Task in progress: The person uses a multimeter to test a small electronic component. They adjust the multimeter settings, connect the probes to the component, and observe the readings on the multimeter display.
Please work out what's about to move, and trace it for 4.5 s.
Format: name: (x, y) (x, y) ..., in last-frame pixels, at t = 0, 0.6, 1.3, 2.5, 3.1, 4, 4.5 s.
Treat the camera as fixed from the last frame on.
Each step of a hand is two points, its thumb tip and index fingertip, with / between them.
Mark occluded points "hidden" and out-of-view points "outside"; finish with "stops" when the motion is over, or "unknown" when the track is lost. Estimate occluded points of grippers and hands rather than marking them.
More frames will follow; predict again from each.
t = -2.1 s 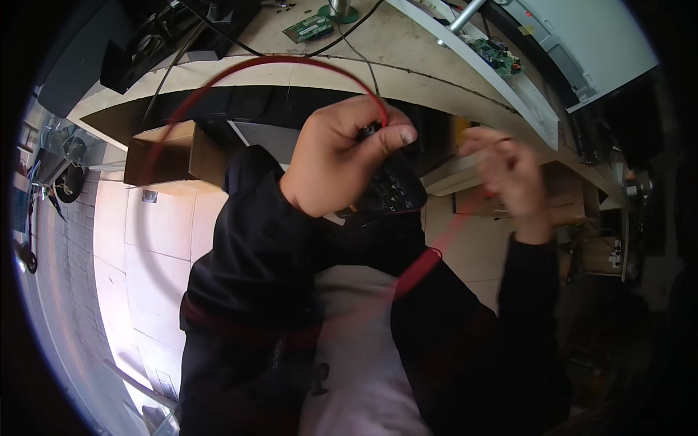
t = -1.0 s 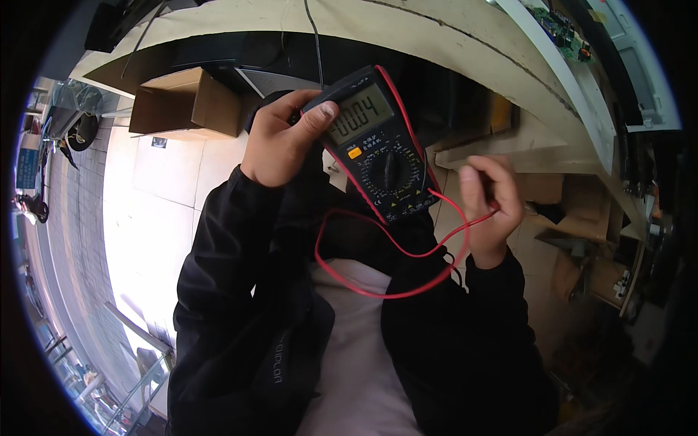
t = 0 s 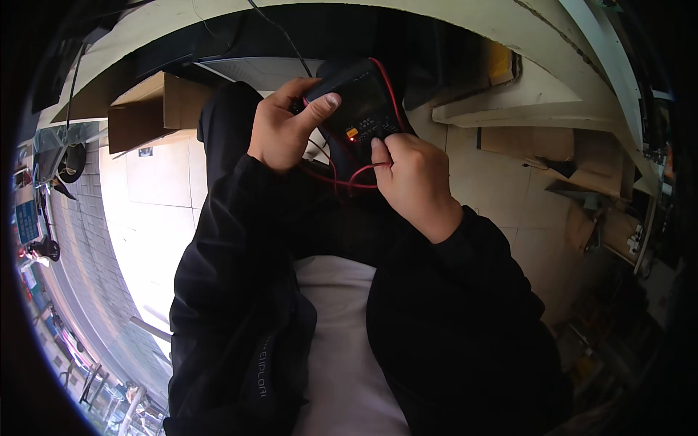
black and red digital multimeter: (364, 120) (378, 128) (379, 117) stops
red test probe with red lead: (386, 165) (402, 172) (438, 211) (396, 193) (410, 162) (312, 154) hidden
small connector on black cable: (297, 107) (265, 102) (316, 132) (319, 138) (317, 160) (193, 105) (236, 161)
left hand: (338, 98)/(325, 90) (268, 109)/(274, 88) (318, 140)/(322, 123) (319, 142)/(322, 133) (314, 147)/(316, 142) (197, 112)/(188, 95) (295, 181)/(310, 150)
right hand: (374, 145)/(392, 160) (384, 170)/(400, 171) (386, 237)/(400, 214) (369, 165)/(371, 160) (489, 166)/(406, 127) (298, 155)/(295, 154) (289, 153)/(265, 144)

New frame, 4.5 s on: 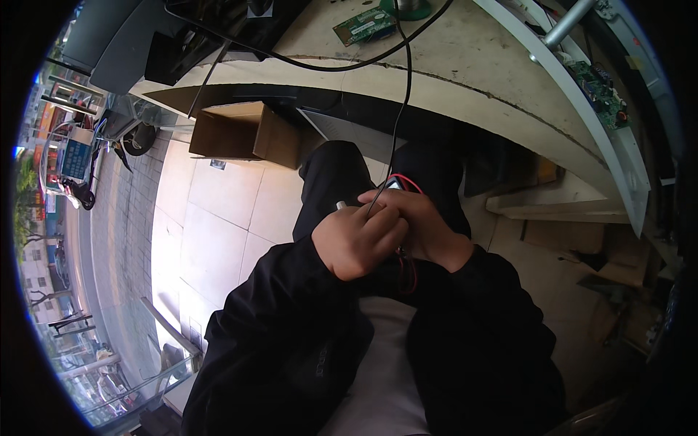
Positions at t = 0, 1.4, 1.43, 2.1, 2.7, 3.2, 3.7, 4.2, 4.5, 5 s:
red test probe with red lead: hidden (469, 260) (469, 265) (458, 273) (441, 253) (426, 236) (406, 259) (398, 265) (370, 273) (365, 304)
black test probe with red tip: hidden (447, 154) (449, 160) (381, 223) (397, 216) (495, 246) (467, 294) (466, 288) (413, 310) (373, 347)
small connector on black cable: (345, 207) (354, 190) (352, 185) (337, 202) (377, 223) (371, 220) (373, 224) (369, 229) (353, 239) (363, 296)
left hand: (382, 235)/(403, 216) (365, 199)/(375, 190) (367, 195)/(377, 186) (362, 204)/(379, 210) (402, 226)/(406, 207) (376, 232)/(387, 212) (373, 236)/(390, 211) (369, 242)/(392, 217) (344, 251)/(376, 236) (369, 311)/(379, 300)
right hand: (379, 213)/(363, 201) (450, 232)/(443, 220) (446, 242)/(439, 228) (440, 241)/(433, 209) (387, 258)/(383, 242) (450, 299)/(460, 285) (417, 322)/(422, 329) (413, 326)/(418, 329) (379, 334)/(380, 335) (364, 363)/(350, 358)

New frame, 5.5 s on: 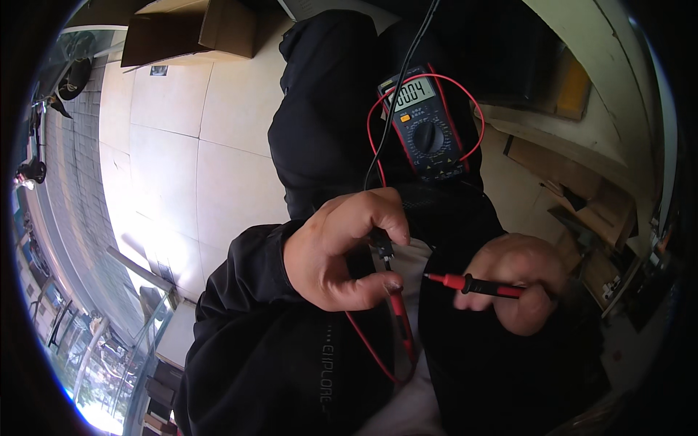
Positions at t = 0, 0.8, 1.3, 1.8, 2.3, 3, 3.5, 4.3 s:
red test probe with red lead: (400, 314) (407, 318) (409, 321) stops
black test probe with red tip: (485, 287) (459, 278) stops
small connector on black cable: (382, 246) (388, 258) (390, 264) stops
left hand: (399, 284)/(405, 237) (406, 290)/(400, 245) (407, 295)/(404, 248) (408, 297)/(402, 250) (410, 298)/(403, 254) stops
right hand: (502, 312)/(489, 293) (444, 289)/(437, 277) (457, 287)/(440, 274) (452, 288)/(437, 278) (449, 289)/(444, 276) (458, 288)/(446, 273) (445, 289)/(444, 276) (455, 289)/(448, 280)

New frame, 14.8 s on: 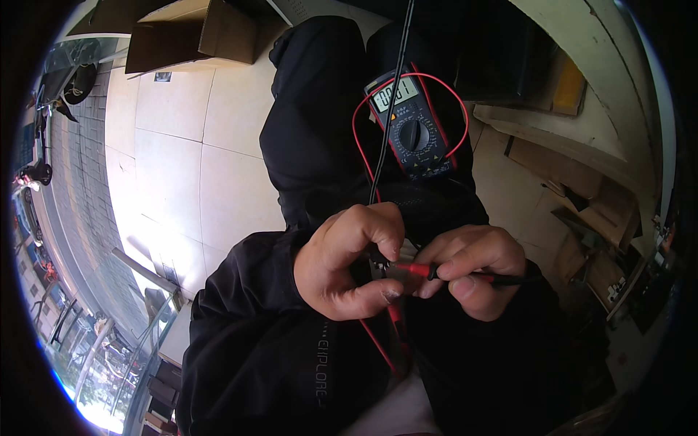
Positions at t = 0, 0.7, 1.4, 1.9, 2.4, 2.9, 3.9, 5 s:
small connector on black cable: (378, 261) (379, 261) (378, 262) (379, 262) (378, 262) (378, 264) (391, 261) (395, 259)
left hand: (399, 298)/(391, 253) (400, 299)/(391, 253) (400, 300)/(390, 253) (400, 299)/(391, 252) (401, 297)/(390, 253) (400, 301)/(390, 254) (405, 299)/(417, 258) (406, 294)/(417, 256)
right hand: (448, 284)/(443, 270) (448, 281)/(442, 266) (447, 282)/(442, 269) (446, 282)/(439, 272) (445, 284)/(436, 272) (443, 287)/(437, 275) (458, 281)/(454, 265) (457, 291)/(447, 284)

